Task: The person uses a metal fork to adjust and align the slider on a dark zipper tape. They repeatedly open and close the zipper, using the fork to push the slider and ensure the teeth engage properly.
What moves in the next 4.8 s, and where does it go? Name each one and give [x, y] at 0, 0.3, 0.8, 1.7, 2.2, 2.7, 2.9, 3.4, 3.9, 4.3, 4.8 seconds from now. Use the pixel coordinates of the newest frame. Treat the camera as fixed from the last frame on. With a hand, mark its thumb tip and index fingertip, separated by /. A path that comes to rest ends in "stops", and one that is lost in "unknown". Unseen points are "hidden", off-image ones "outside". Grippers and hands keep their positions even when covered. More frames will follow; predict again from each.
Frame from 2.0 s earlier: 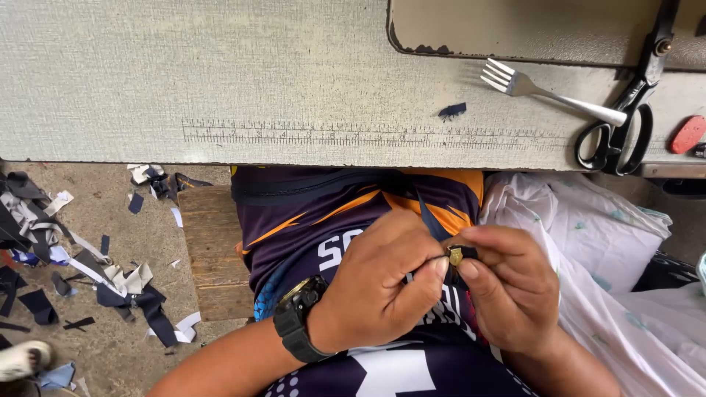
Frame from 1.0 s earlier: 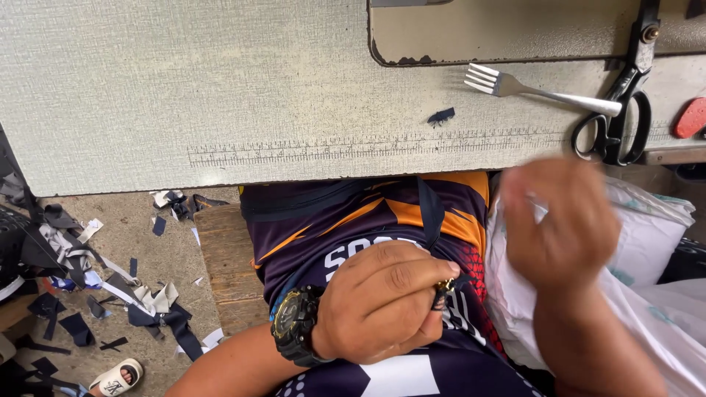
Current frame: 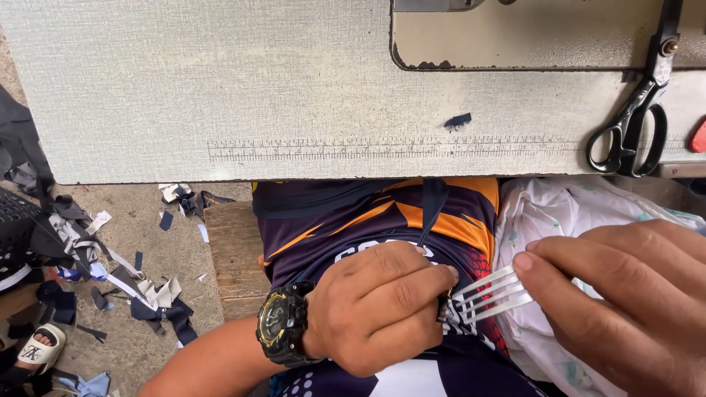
metal fork: [505, 287] [503, 293] [535, 298] [515, 252] [476, 240] [510, 310] [510, 320] [485, 326] [586, 234] [536, 271] [522, 283]
dark navy zipper tape: [434, 204] [431, 206] [441, 215] [441, 210] [443, 216] [447, 207] [436, 208] [416, 214] [425, 223] [424, 227] [417, 227]
gold zipper slider: [433, 270] [436, 276] [441, 287] [451, 290] [464, 298] hidden hidden hidden [446, 301] [433, 309] [428, 334]
left hand: [442, 309]/[429, 311] [439, 311]/[425, 318] [438, 306]/[421, 303] [450, 316]/[437, 298] [461, 324]/[447, 311] [447, 325]/[438, 329] [445, 327]/[439, 332] [449, 341]/[435, 335] [440, 309]/[428, 310] [422, 307]/[417, 319] [418, 351]/[405, 353]
right hand: [544, 286]/[517, 267] [553, 308]/[520, 274] [467, 290]/[462, 266] [472, 273]/[465, 269] [451, 263]/[439, 261] [552, 319]/[512, 281] [555, 300]/[513, 291] [503, 339]/[496, 315] [465, 328]/[472, 297] [427, 339]/[445, 310] [426, 349]/[440, 339]

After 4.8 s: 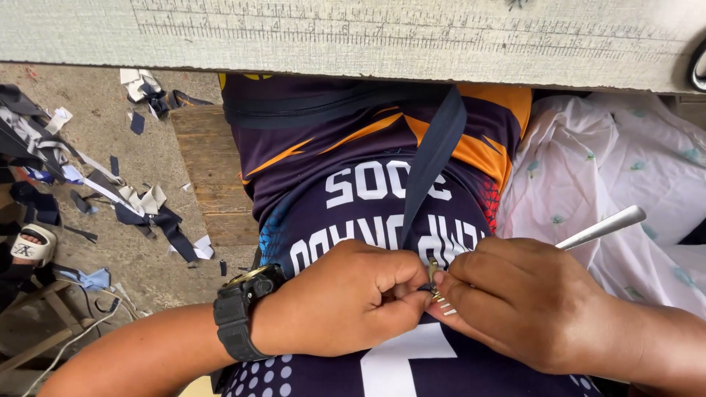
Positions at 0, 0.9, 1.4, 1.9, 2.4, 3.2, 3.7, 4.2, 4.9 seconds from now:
metal fork: [579, 237] [577, 229] [476, 272] outside outside stops
dark navy zipper tape: [437, 149] [442, 155] [445, 155] [449, 130] [455, 108] [521, 112] [547, 134] [543, 134] [511, 106]
gold zipper slider: [435, 282] [436, 262] [436, 262] [412, 206] [455, 161] [498, 149] [504, 109] [505, 139] hidden
left hand: [420, 300]/[405, 302] [422, 273]/[417, 275] [427, 282]/[421, 253] [402, 221]/[399, 202] [444, 186]/[448, 164] [485, 178]/[484, 170] [518, 206]/[531, 139] [505, 154]/[496, 146] [492, 113]/[492, 120]
right hand: [432, 302]/[450, 291] [452, 284]/[455, 267] [443, 271]/[441, 258] outside [466, 200]/[475, 166] [508, 167]/[535, 121] [492, 143]/[506, 144] [536, 150]/[538, 154] [506, 126]/[509, 140]

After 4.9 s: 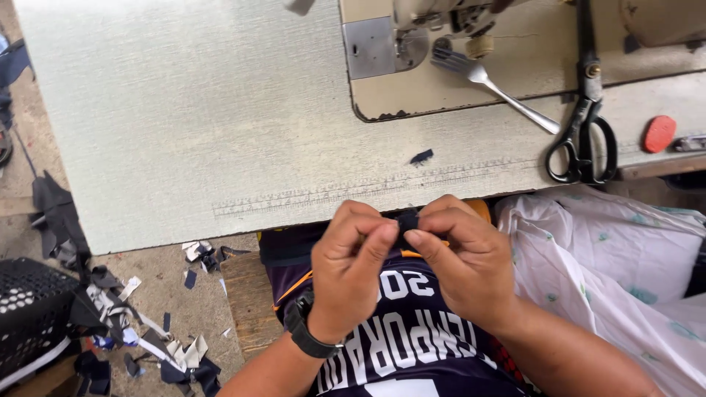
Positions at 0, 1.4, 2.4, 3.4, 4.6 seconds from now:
black-handled scissors: [586, 108] [579, 184] [455, 275] [598, 120] [598, 98]
dark navy zipper tape: [406, 223] [376, 216] [353, 242] [390, 226] [418, 245]
gold zipper slider: hidden hidden hidden [368, 230] [382, 234]
left hand: [392, 229]/[396, 232] [365, 219]/[365, 234] [382, 238]/[377, 248] [384, 237]/[405, 225] [388, 248]/[385, 220]
right hand: [411, 233]/[417, 240] [554, 250]/[568, 204] [470, 353]/[472, 276] [559, 182]/[607, 122] [412, 251]/[417, 235]

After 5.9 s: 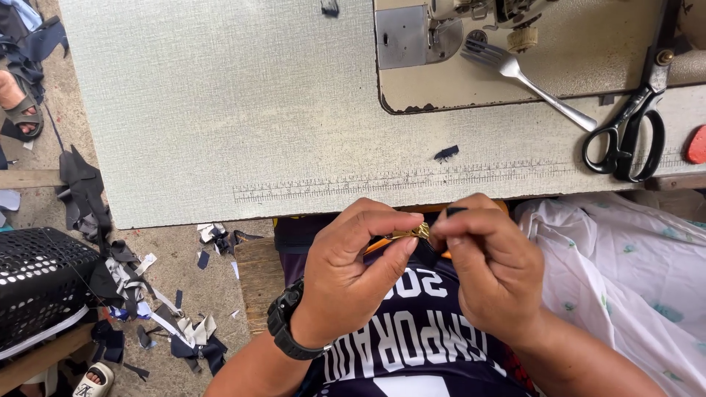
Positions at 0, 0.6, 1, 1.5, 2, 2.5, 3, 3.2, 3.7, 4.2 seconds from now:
dark navy zipper tape: [450, 215] [442, 216] [441, 217] [433, 239] [426, 254] [422, 272] [427, 267] [426, 264] [423, 255] [425, 246]
gold zipper slider: [419, 230] [420, 233] [420, 230] [410, 231] [420, 242] [424, 250] [432, 247] [426, 241] [407, 229] [401, 216]
left hand: [411, 243]/[418, 222] [414, 248]/[424, 213] [414, 236]/[415, 223] [403, 233]/[394, 232] [414, 246]/[407, 242] [422, 258]/[413, 257] [424, 256]/[424, 240] [417, 249]/[414, 247] [402, 230]/[411, 229] [396, 220]/[404, 216]
right hand: [452, 228]/[441, 233] [430, 246]/[431, 233] [422, 239]/[430, 221] [440, 247]/[436, 234] [430, 254]/[433, 245] [438, 262]/[436, 253] [452, 257]/[461, 241] [450, 255]/[449, 241] [445, 255]/[456, 221] [452, 233]/[448, 190]

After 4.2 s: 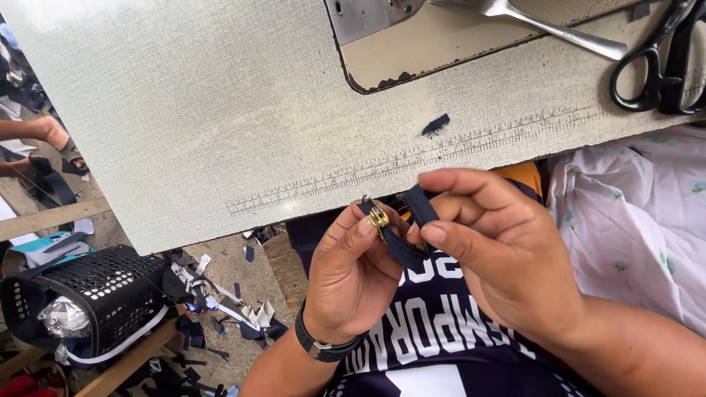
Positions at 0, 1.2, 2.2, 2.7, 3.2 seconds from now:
dark navy zipper tape: [406, 249] [387, 225] [394, 227] [397, 230] [388, 232]
gold zipper slider: [377, 217] [396, 253] [406, 270] [412, 278] [401, 274]
left hand: [372, 223]/[381, 216] [387, 258]/[385, 250] [397, 275]/[392, 264] [402, 284]/[397, 278] [392, 280]/[390, 267]
right hand: [430, 233]/[425, 180] [423, 255]/[425, 260] [431, 273]/[430, 271] [434, 284]/[432, 276] [427, 276]/[423, 265]

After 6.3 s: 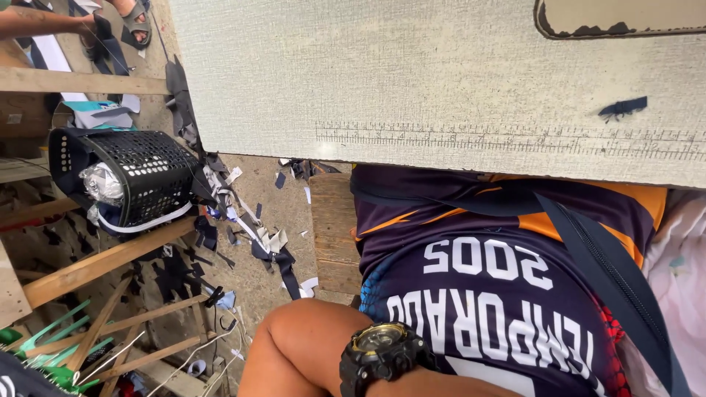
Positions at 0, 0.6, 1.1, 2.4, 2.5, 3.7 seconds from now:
metal fork: outside outside outside [640, 308] [638, 310] [626, 317]
dark navy zipper tape: [596, 259] [621, 255] [606, 246] [612, 243] [612, 244] [628, 251]
gold zipper slider: hidden [563, 238] [544, 240] [570, 281] [570, 281] [570, 289]
left hand: [364, 283]/[634, 269] [550, 237]/[565, 225] [534, 241]/[543, 222] [565, 281]/[573, 265] [568, 281]/[575, 267] [569, 288]/[584, 280]

